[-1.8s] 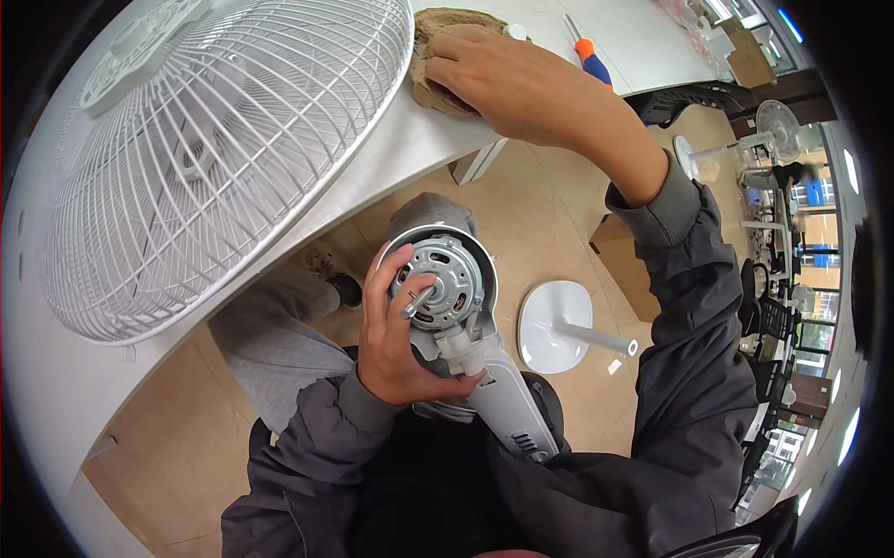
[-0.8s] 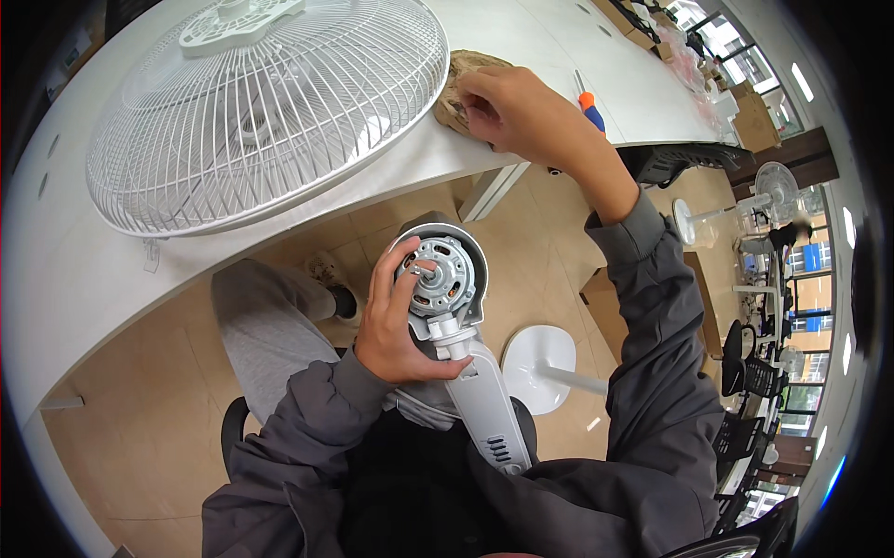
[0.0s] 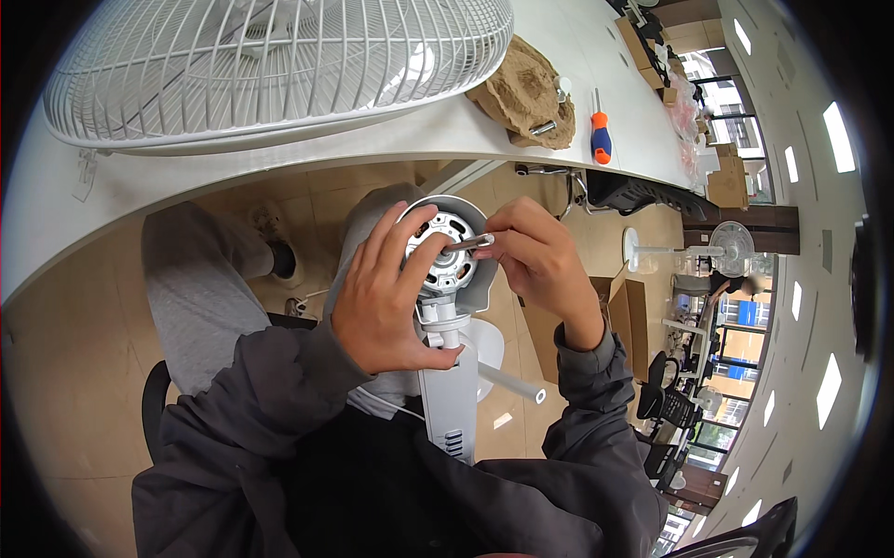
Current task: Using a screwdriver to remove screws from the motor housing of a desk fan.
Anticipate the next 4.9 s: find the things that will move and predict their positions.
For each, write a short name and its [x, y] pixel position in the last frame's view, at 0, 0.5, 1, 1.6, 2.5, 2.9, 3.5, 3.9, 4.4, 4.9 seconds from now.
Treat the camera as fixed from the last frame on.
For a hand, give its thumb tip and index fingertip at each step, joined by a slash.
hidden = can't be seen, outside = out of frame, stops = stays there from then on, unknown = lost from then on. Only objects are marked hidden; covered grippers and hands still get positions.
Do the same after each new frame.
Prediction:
right hand: [492, 253]/[491, 247] [491, 261]/[474, 250] [470, 259]/[479, 244] [484, 255]/[475, 247] [478, 254]/[467, 229] [479, 257]/[468, 207] [472, 254]/[464, 222] [459, 265]/[461, 222] [489, 251]/[496, 202] [585, 136]/[607, 129]

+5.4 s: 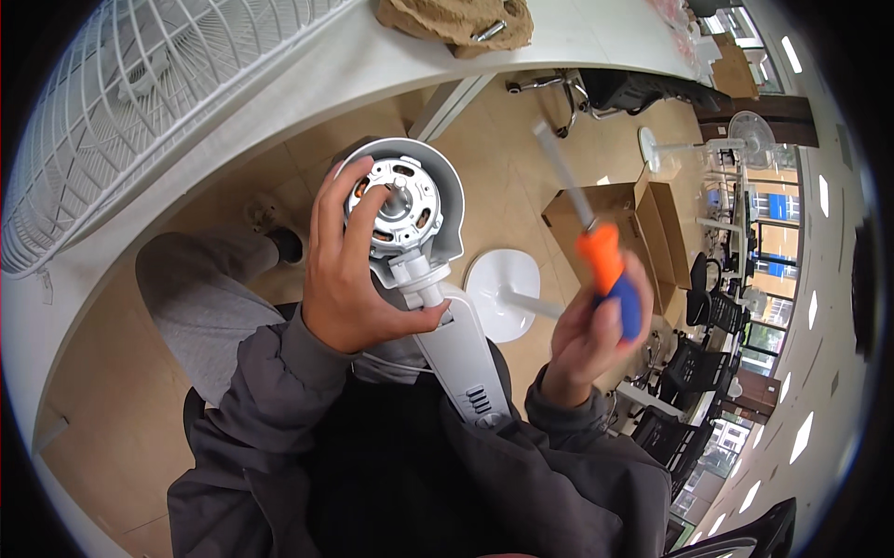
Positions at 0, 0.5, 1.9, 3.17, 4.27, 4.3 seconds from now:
orange and blue screwdriver: [599, 247] [439, 326] [427, 317] [433, 318] stops
right hand: [602, 303]/[635, 258] [416, 372]/[432, 373] [408, 364]/[409, 371] [414, 362]/[425, 368] [423, 362]/[421, 366] [423, 361]/[421, 365]

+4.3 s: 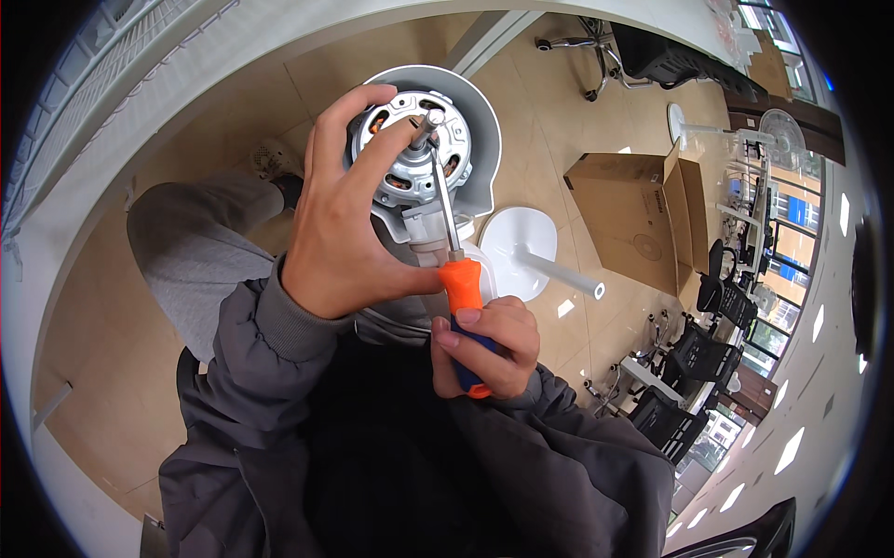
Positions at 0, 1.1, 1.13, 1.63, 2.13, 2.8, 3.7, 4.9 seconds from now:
fan motor assembly with white housing and neck: [419, 197] [436, 189] [437, 188] [438, 187] [439, 186] hidden [437, 187] [445, 182]
orange and blue screwdriver: [462, 278] [660, 204] [665, 199] [627, 107] [613, 108] [604, 114] [555, 83] [567, 82]
small metal screw: hidden [511, 90] [510, 93] [492, 108] [472, 125] [465, 125] hidden hidden
left hand: [436, 255]/[424, 133] [456, 249]/[444, 115] [456, 249]/[442, 114] [455, 246]/[433, 111] [457, 243]/[441, 108] unknown
right hand: [441, 327]/[440, 335] [696, 291]/[725, 217] [705, 282]/[729, 208] [696, 144]/[714, 71] [673, 138]/[687, 63] [665, 153]/[682, 67] [616, 66]/outside [656, 22]/outside

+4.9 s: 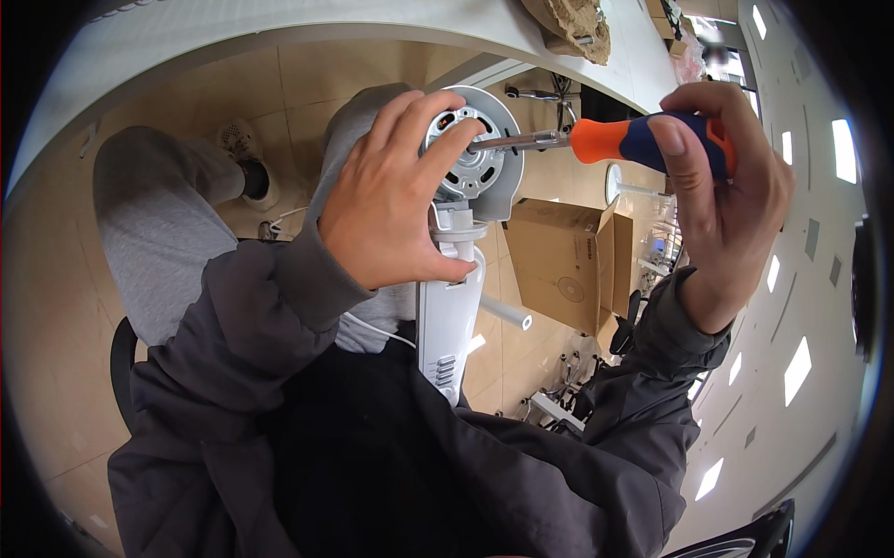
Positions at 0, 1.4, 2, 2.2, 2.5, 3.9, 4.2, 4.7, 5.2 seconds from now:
orange and blue screwdriver: [595, 141] [601, 150] [594, 152] [595, 151] [599, 148] [595, 140] [601, 162] [600, 147] [602, 150]
right hand: [671, 123]/[673, 96] [686, 129]/[686, 129] [688, 190]/[678, 122] [701, 179]/[680, 123] [701, 142]/[692, 95] [698, 197]/[688, 105] [668, 152]/[694, 156] [685, 176]/[689, 106] [696, 155]/[687, 128]

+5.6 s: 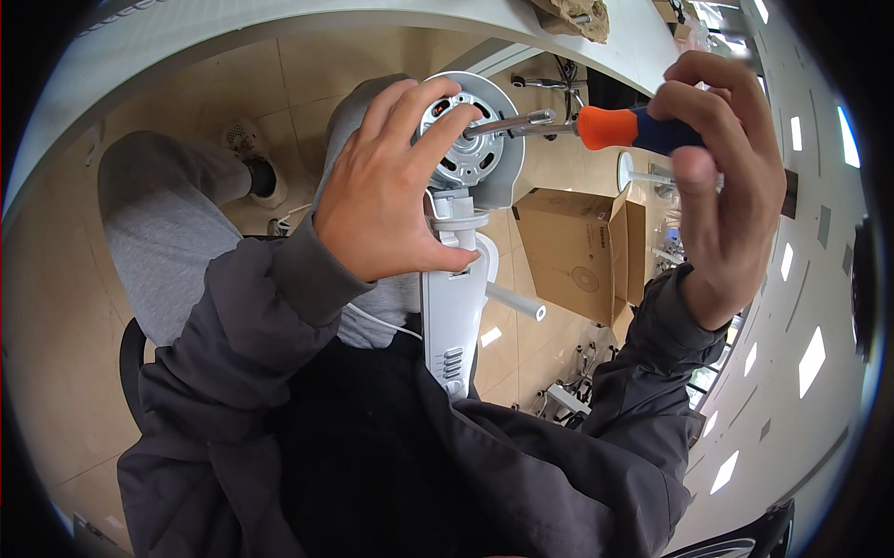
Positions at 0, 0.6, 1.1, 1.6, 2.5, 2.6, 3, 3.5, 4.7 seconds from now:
fan motor assembly with white housing and neck: [455, 183] [489, 195] [501, 211] [503, 219] [497, 217] stops
orange and blue screwdriver: [602, 127] [620, 173] [635, 181] [634, 207] [615, 193] stops
left hand: [457, 236]/[479, 118] [482, 246]/[518, 142] [491, 259]/[529, 163] [493, 264]/[533, 172] [488, 261]/[526, 169] unknown
right hand: [687, 127]/[666, 97] [688, 231]/[706, 157] [696, 195]/[694, 155] [690, 220]/[694, 188] [669, 174]/[671, 162] [688, 192]/[675, 154] [677, 171]/[685, 165] [677, 190]/[683, 168] [653, 203]/[663, 183]

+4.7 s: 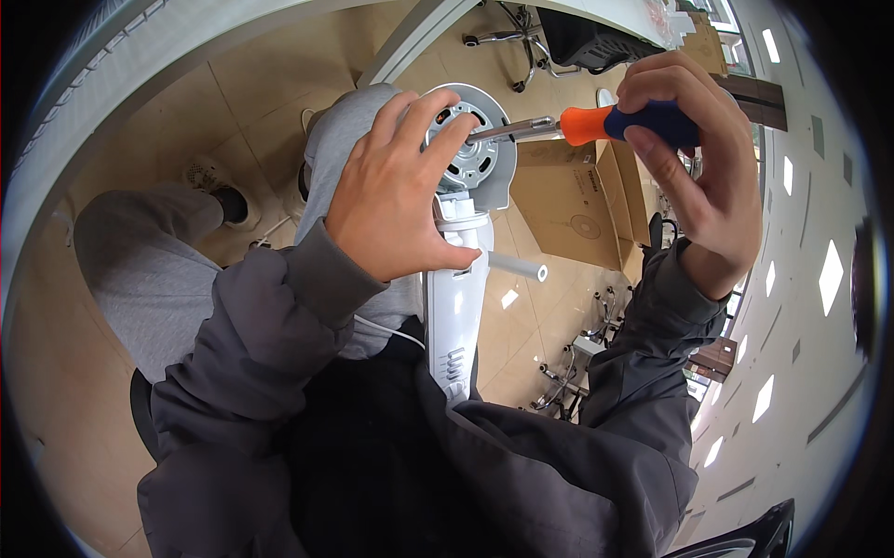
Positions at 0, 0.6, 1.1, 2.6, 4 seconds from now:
fan motor assembly with white housing and neck: [457, 186] [448, 175] [438, 180] [405, 175] [405, 173]
orange and blue screwdriver: [584, 126] [567, 116] [626, 47] outside outside
left hand: [462, 236]/[479, 126] [454, 228]/[467, 120] [444, 240]/[453, 129] [419, 240]/[408, 117] [417, 243]/[410, 114]
right hand: [625, 127]/[631, 102] [606, 115]/[621, 100] [673, 20]/[680, 16] outside outside/[632, 2]

